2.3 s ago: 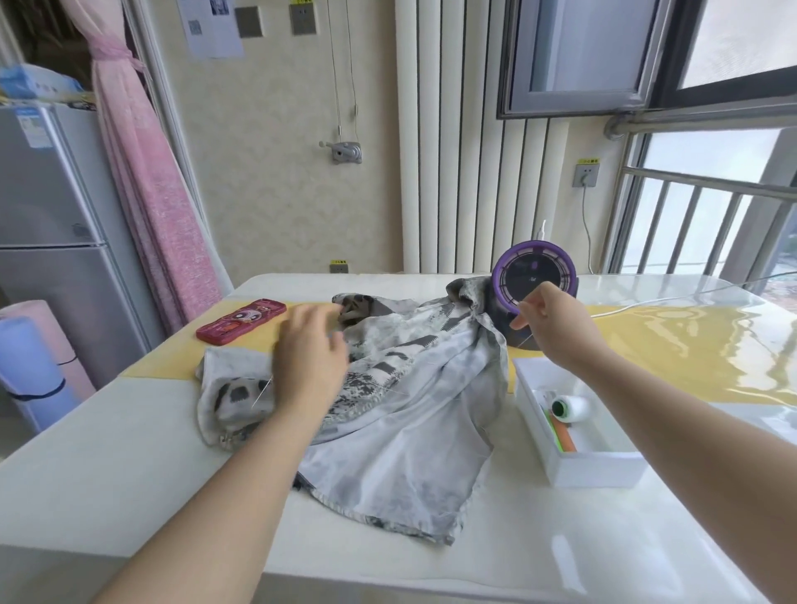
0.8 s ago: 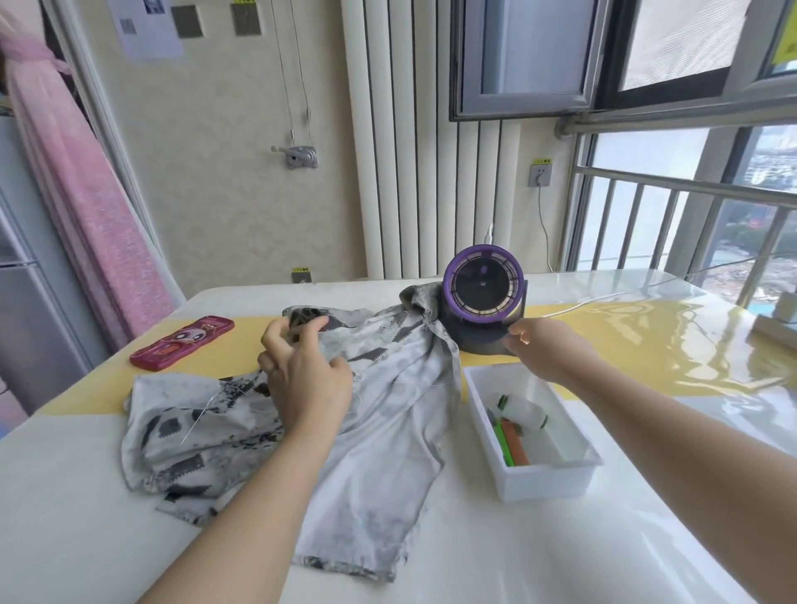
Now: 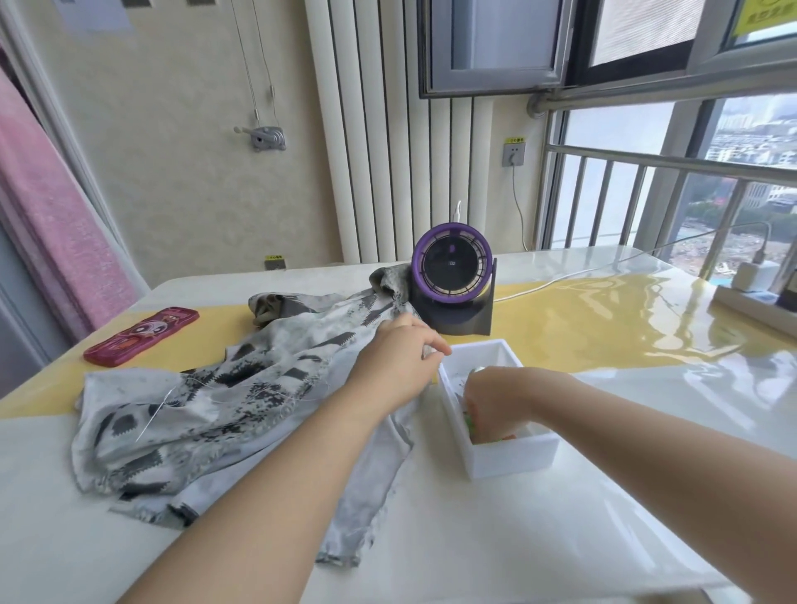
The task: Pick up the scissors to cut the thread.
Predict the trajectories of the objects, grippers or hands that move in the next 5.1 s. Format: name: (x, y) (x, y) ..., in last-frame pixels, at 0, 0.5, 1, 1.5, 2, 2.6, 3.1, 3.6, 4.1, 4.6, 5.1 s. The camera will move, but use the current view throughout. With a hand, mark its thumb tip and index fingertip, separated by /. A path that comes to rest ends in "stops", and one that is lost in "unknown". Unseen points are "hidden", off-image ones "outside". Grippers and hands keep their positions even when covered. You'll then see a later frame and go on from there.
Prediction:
green thread scissors: (471, 421) (536, 376) (490, 363) (492, 354) (500, 356) (497, 363) (513, 396) (501, 407) (487, 420) stops
length of white thread: (438, 357) (461, 382) (463, 372) (460, 346) (449, 326) (447, 321) (415, 314) (375, 332) (329, 404) (319, 397) (358, 407)
left hand: (438, 345)/(452, 348) (448, 362)/(446, 355) (451, 355)/(451, 358) (454, 331)/(456, 339) (438, 306)/(442, 316) (442, 304)/(445, 314) (408, 307)/(409, 316) (362, 327)/(361, 337) (315, 420)/(311, 421) (238, 420)/(280, 413) (325, 406)/(331, 400)
right hand: (477, 437)/(498, 435) (536, 387)/(527, 364) (502, 348)/(500, 352) (492, 349)/(500, 346) (495, 356)/(503, 342) (495, 352)/(512, 359) (473, 344)/(491, 338) (410, 351)/(402, 346) (370, 362)/(373, 380) (353, 381)/(356, 378) (410, 388)/(402, 399)

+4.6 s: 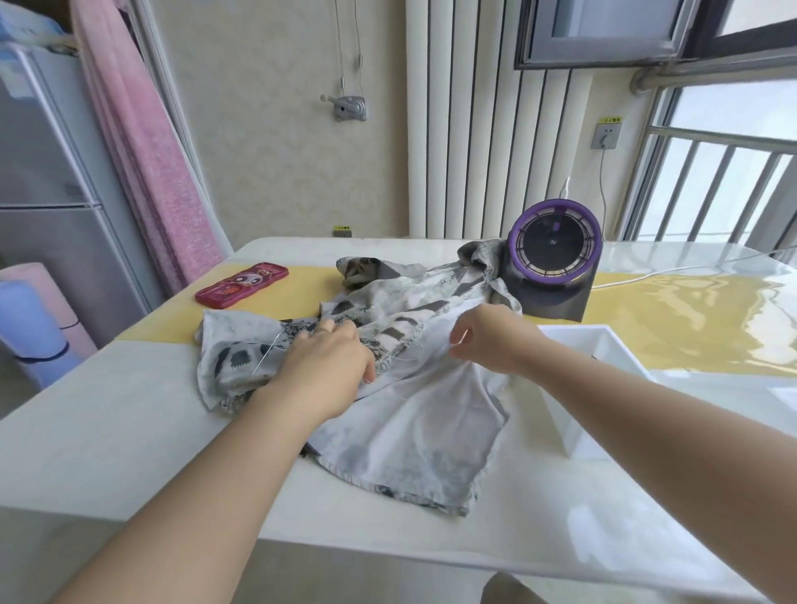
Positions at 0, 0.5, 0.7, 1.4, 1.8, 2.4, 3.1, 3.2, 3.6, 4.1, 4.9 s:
length of white thread: (417, 357) (456, 372) (466, 399) (468, 387) (457, 367) (458, 386) (454, 389) (459, 389) (465, 375) (470, 334) (464, 326)
left hand: (346, 367)/(381, 367) (427, 365)/(430, 362) (455, 399)/(438, 374) (445, 390)/(437, 398) (435, 363)/(433, 363) (453, 393)/(449, 393) (445, 381)/(442, 381) (449, 383)/(449, 383) (455, 374)/(459, 370) (463, 322)/(469, 325) (452, 317)/(451, 311)
right hand: (449, 347)/(450, 345) (508, 361)/(498, 370) (514, 387)/(498, 384) (514, 378)/(526, 384) (485, 351)/(490, 360) (469, 363)/(469, 363) (472, 407)/(466, 398) (471, 406)/(467, 399) (478, 381)/(480, 384) (466, 325)/(461, 329) (476, 315)/(459, 300)

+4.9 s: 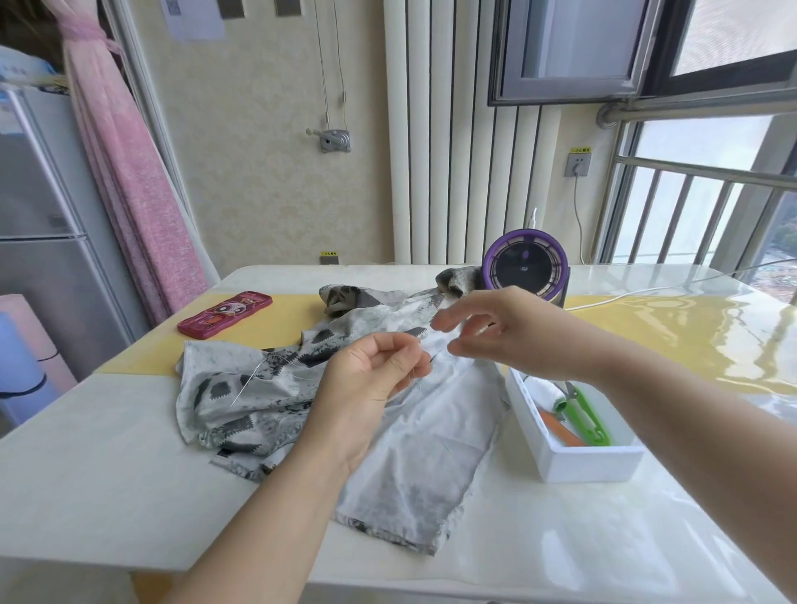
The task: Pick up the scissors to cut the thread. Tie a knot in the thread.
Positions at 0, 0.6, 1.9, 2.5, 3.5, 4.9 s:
length of white thread: (431, 355) (428, 370) (435, 351) (434, 346) (414, 335) (393, 365)
left hand: (420, 347)/(419, 341) (427, 367)/(413, 348) (429, 342)/(436, 362) (397, 326)/(410, 312) (408, 330)/(424, 356) (394, 333)/(401, 342)
right hand: (443, 344)/(426, 330) (429, 379)/(412, 358) (431, 343)/(430, 344) (432, 332)/(434, 339) (408, 315)/(405, 324) (402, 340)/(402, 345)

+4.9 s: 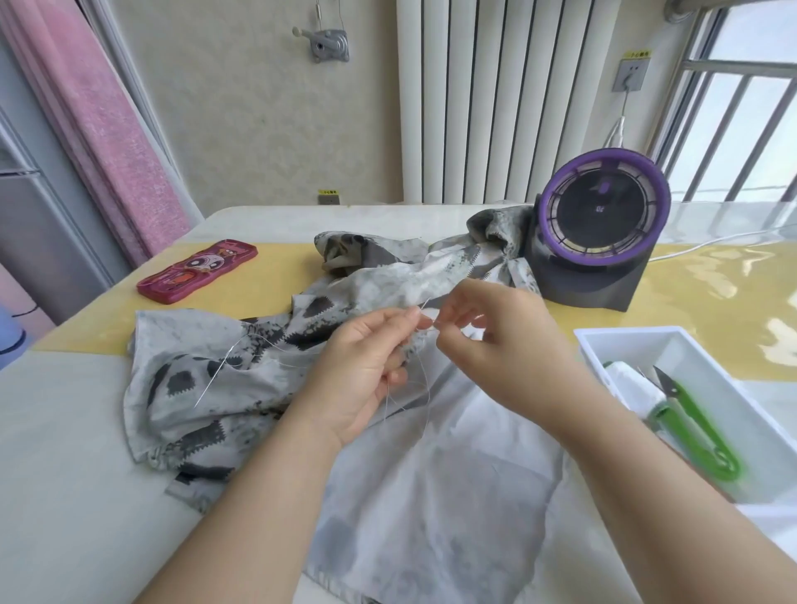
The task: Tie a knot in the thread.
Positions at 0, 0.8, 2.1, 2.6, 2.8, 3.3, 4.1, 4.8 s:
length of white thread: (421, 361) (423, 369) (420, 345) (420, 376) (420, 370) (424, 368) (478, 368) (445, 414)
left hand: (422, 313)/(432, 325) (414, 297)/(424, 317) (416, 308)/(422, 328) (408, 297)/(425, 313) (416, 295)/(428, 315) (429, 316)/(447, 322) (470, 398)/(484, 394) (461, 364)/(475, 361)
right hand: (435, 324)/(435, 332) (415, 315)/(416, 317) (419, 323)/(417, 333) (430, 329)/(431, 301) (418, 315)/(425, 307) (456, 303)/(463, 312) (487, 310)/(477, 319) (439, 423)/(453, 442)

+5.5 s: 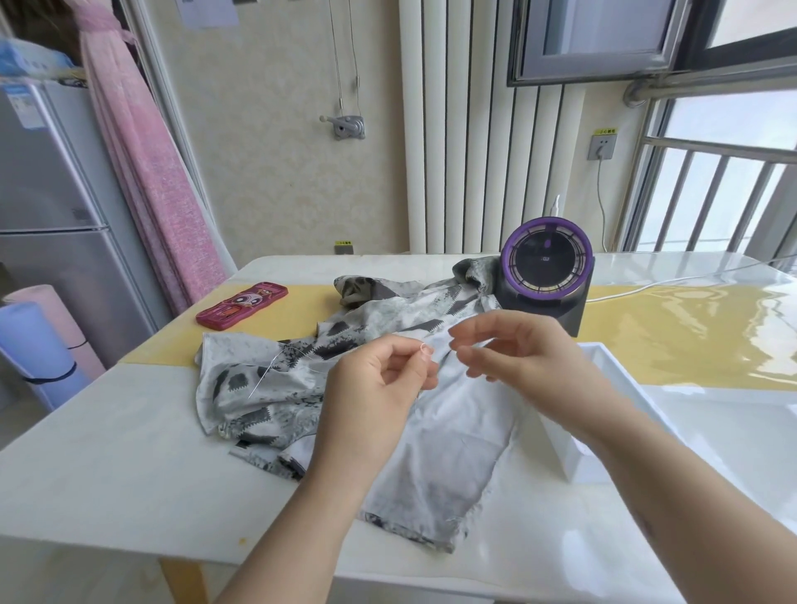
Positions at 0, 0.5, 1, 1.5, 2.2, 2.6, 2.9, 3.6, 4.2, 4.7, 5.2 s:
length of white thread: (436, 356) (437, 356) (443, 357) (432, 362) (421, 360) (425, 354) (426, 353) (421, 341) (430, 350) stops
left hand: (425, 350)/(437, 354) (431, 355)/(444, 354) (440, 356)/(450, 355) (437, 344)/(446, 342) (427, 333)/(430, 331) (420, 328)/(417, 325) (418, 329)/(415, 326) (419, 336)/(424, 333) (419, 345)/(419, 328) (419, 350)/(421, 343) (419, 346)/(418, 345)
right hand: (454, 350)/(448, 337) (439, 353)/(442, 358) (445, 343)/(447, 350) (428, 373)/(411, 359) (432, 359)/(436, 367) (432, 360)/(441, 369) (434, 362)/(445, 368) (422, 341)/(434, 348) (429, 349)/(446, 355) (431, 351)/(449, 356) (436, 354)/(457, 357)

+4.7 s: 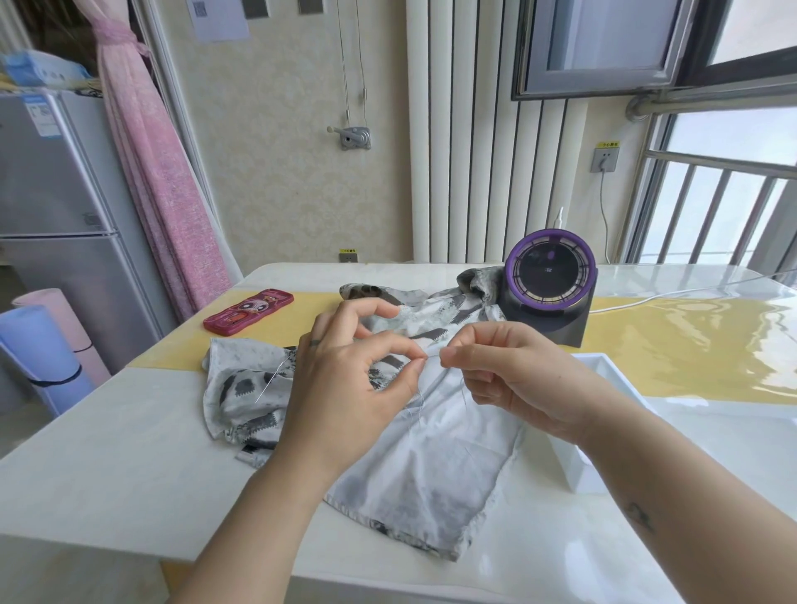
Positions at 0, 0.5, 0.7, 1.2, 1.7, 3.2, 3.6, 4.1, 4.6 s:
length of white thread: (433, 357) (437, 359) (440, 358) (441, 357) (438, 357) (326, 269) (367, 278) (383, 336) (421, 392)
long sewing needle: (269, 382) (269, 382) (269, 382) (269, 382) (269, 382) (293, 353) (345, 305) hidden hidden
left hand: (425, 358)/(427, 351) (426, 355)/(425, 353) (423, 356)/(424, 345) (434, 354)/(436, 350) (430, 353)/(435, 349) (260, 250)/(279, 260) (296, 257)/(318, 270) (393, 317)/(398, 334) (380, 381)/(380, 394)
right hand: (437, 360)/(455, 365) (442, 362)/(463, 366) (443, 362)/(468, 362) (441, 362)/(463, 364) (437, 364)/(462, 366) (514, 321)/(511, 327) (526, 325)/(534, 313) (378, 334)/(389, 356) (463, 385)/(477, 397)

